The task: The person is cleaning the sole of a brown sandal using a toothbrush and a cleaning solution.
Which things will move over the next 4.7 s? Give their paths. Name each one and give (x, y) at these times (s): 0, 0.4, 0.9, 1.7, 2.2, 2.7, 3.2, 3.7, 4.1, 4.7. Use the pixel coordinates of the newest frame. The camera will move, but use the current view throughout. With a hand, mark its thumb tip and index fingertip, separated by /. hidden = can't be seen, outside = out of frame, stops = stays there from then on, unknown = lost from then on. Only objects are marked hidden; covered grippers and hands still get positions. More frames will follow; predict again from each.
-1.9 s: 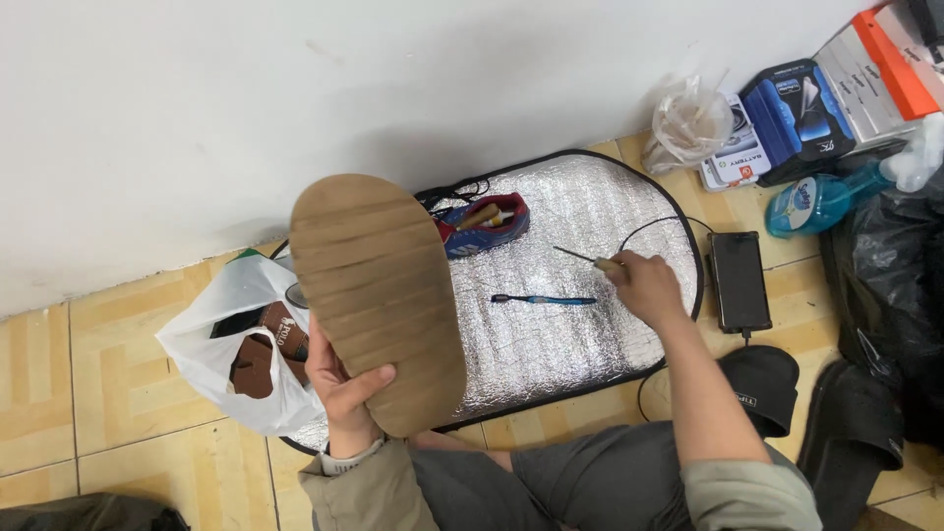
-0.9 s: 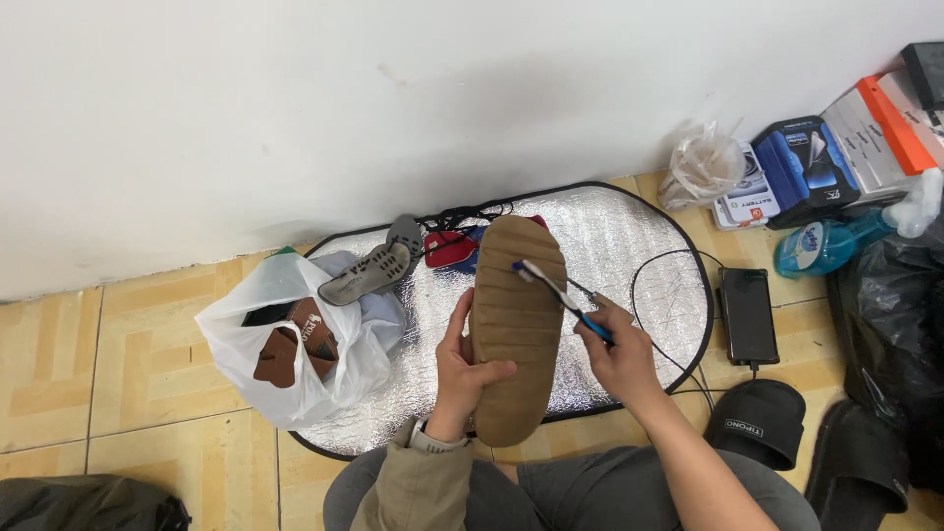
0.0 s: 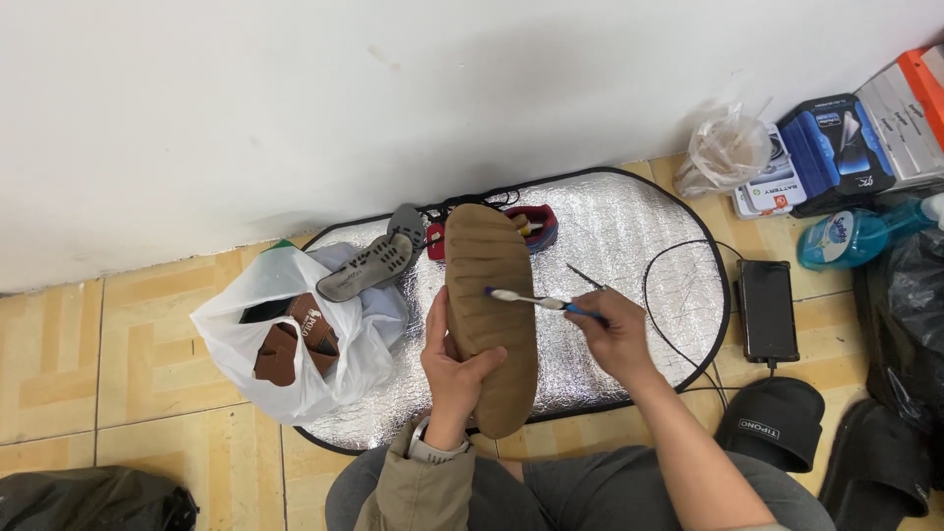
brown sandal: (493, 319) (513, 324) (510, 322) (514, 319) (515, 330) (524, 332) (481, 345) outside outside (473, 493)
blue and white toothbrush: (549, 302) (547, 302) (596, 280) (605, 265) (591, 272) (578, 274) (526, 316) outside outside outside
left hand: (507, 355)/(445, 287) (521, 364)/(466, 290) (516, 371)/(467, 290) (518, 373)/(477, 290) (518, 382)/(486, 296) (520, 386)/(492, 296) (491, 405)/(432, 320) outside/(373, 528) outside outside/(406, 478)
right hand: (567, 311)/(572, 310) (564, 306)/(569, 302) (605, 293)/(609, 290) (610, 282)/(618, 275) (596, 287)/(604, 282) (587, 286)/(592, 278) (560, 337)/(565, 327) outside outside outside

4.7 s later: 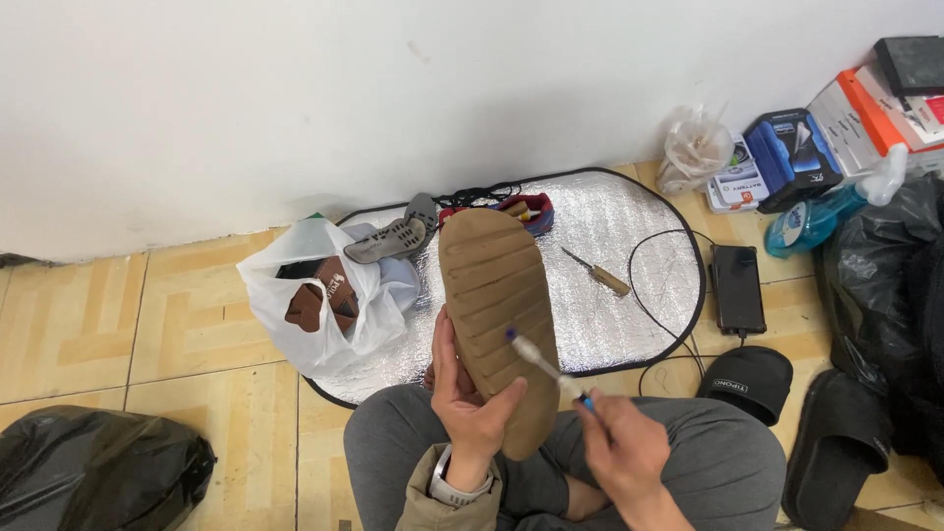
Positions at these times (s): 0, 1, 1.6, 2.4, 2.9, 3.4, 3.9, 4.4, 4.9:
brown sandal: (499, 330) (497, 308) (501, 316) (542, 384) (560, 448) (529, 321) (483, 277) (493, 277) (502, 292)
blue and white toothbrush: (563, 381) (570, 383) (628, 343) (573, 379) (641, 365) (595, 320) (561, 289) (542, 288) (554, 273)
left hand: (521, 385)/(453, 317) (518, 367)/(450, 295) (508, 370)/(451, 301) (529, 444)/(489, 340) (566, 516)/(501, 398) (534, 373)/(480, 296) (504, 319)/(448, 265) (510, 326)/(457, 269) (516, 341)/(468, 284)
right hand: (583, 406)/(589, 399) (591, 402)/(598, 404) (634, 371)/(646, 363) (614, 395)/(614, 400) (677, 394)/(688, 418) (613, 339)/(610, 337) (574, 314)/(571, 309) (560, 307)/(560, 312) (570, 295)/(569, 296)

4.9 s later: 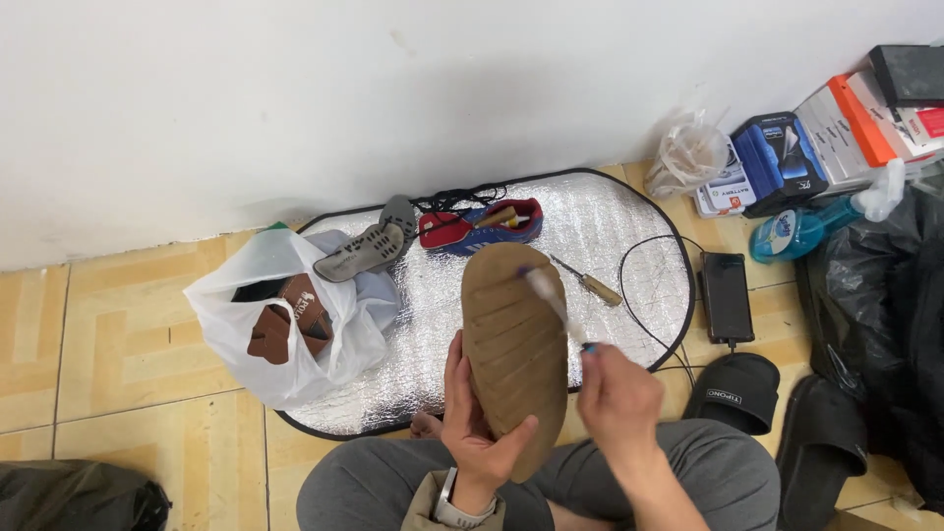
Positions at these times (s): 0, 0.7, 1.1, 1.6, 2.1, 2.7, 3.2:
brown sandal: (516, 358) (520, 373) (505, 373) (497, 375) (488, 376) (487, 374) (471, 369)
blue and white toothbrush: (571, 326) (564, 334) (590, 329) (585, 329) (558, 336) (525, 374) (561, 339)
left hand: (535, 418)/(474, 349) (537, 436)/(478, 374) (528, 439)/(463, 384) (519, 439)/(451, 389) (515, 439)/(442, 387) (513, 441)/(443, 383) (498, 427)/(423, 376)
right hand: (591, 354)/(589, 354) (587, 364)/(583, 362) (599, 367)/(598, 359) (597, 367)/(596, 362) (577, 365)/(573, 365) (548, 400)/(550, 407) (575, 373)/(574, 368)

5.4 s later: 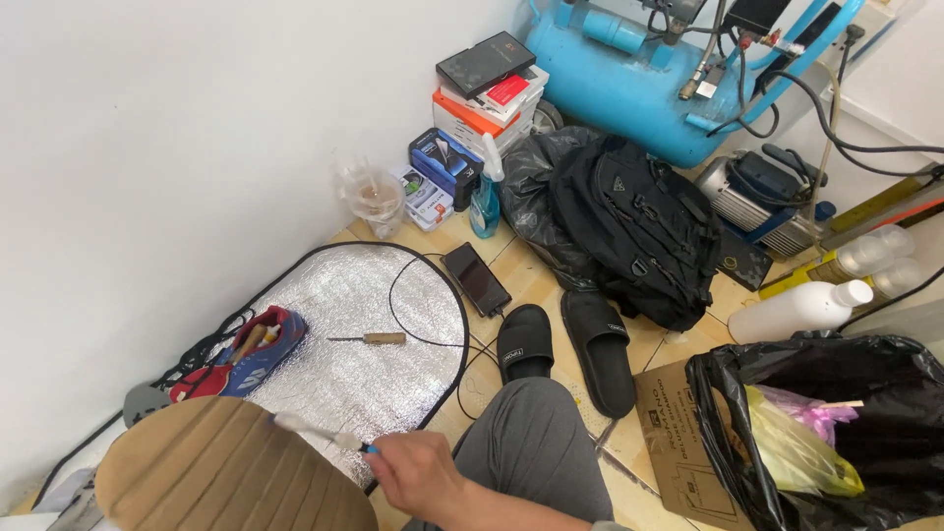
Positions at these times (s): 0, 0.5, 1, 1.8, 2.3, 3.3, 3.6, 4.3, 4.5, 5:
brown sandal: hidden hidden outside outside outside outside outside (225, 528) outside outside
blue and white toothbrush: (342, 438) (333, 460) (338, 470) (305, 486) (292, 462) (269, 511) (330, 396) (267, 516) (339, 404) (339, 411)
right hand: (370, 451)/(376, 458) (362, 465)/(374, 471) (361, 488)/(360, 480) (338, 488)/(340, 486) (320, 465)/(314, 462) (299, 488)/(283, 483) (355, 392)/(351, 388) (299, 476)/(296, 482) (367, 397)/(359, 394) (366, 404)/(354, 404)

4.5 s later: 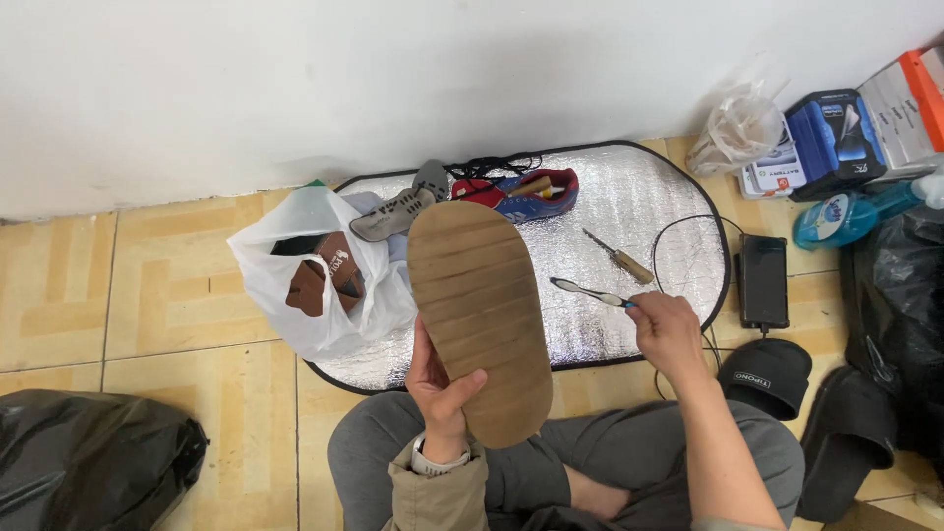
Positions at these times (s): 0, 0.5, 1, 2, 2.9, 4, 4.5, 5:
brown sandal: (481, 323) (477, 324) (473, 324) (466, 322) (484, 322) (502, 330) (509, 333) (500, 331)
blue and white toothbrush: (606, 298) (603, 304) (565, 331) (568, 301) (570, 294) (529, 295) (535, 298) (566, 287)
left hand: (480, 379)/(428, 311) (483, 381)/(426, 315) (477, 380)/(422, 315) (485, 382)/(413, 321) (504, 378)/(435, 323) (524, 380)/(471, 322) (531, 384)/(480, 331) (519, 384)/(461, 337)
right hand: (636, 312)/(630, 304) (631, 317)/(623, 309) (583, 333)/(574, 337) (582, 328)/(586, 337) (583, 324)/(585, 332) (549, 322)/(552, 331) (555, 327)/(559, 323) (579, 315)/(581, 328)

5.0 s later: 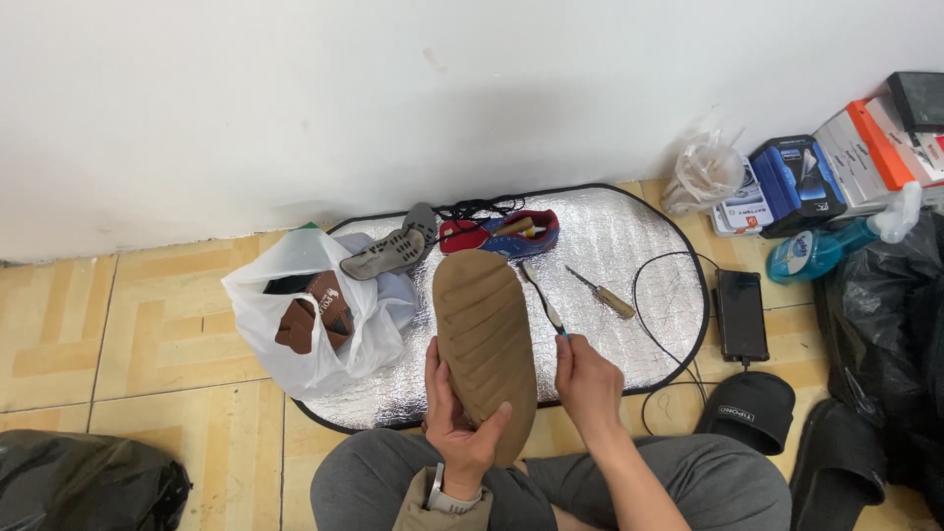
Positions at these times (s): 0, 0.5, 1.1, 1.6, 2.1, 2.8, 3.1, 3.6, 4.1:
brown sandal: (487, 354) (485, 354) (489, 358) (486, 350) (496, 351) (485, 346) (475, 345) (459, 345) (506, 364)
blue and white toothbrush: (552, 313) (541, 332) (544, 337) (564, 339) (516, 379) (535, 383) (574, 352) (564, 356) (578, 350)
left hand: (505, 406)/(449, 359) (505, 402)/(449, 351) (509, 409)/(453, 353) (505, 400)/(450, 345) (515, 402)/(464, 346) (505, 394)/(446, 340) (494, 395)/(434, 344) (479, 395)/(414, 347) (490, 403)/(467, 338)
right hand: (564, 339)/(567, 352) (555, 361)/(554, 361) (560, 363)/(559, 373) (576, 371)/(575, 373) (535, 403)/(539, 399) (550, 407)/(553, 399) (587, 381)/(588, 376) (576, 384)/(580, 392) (582, 381)/(566, 389)

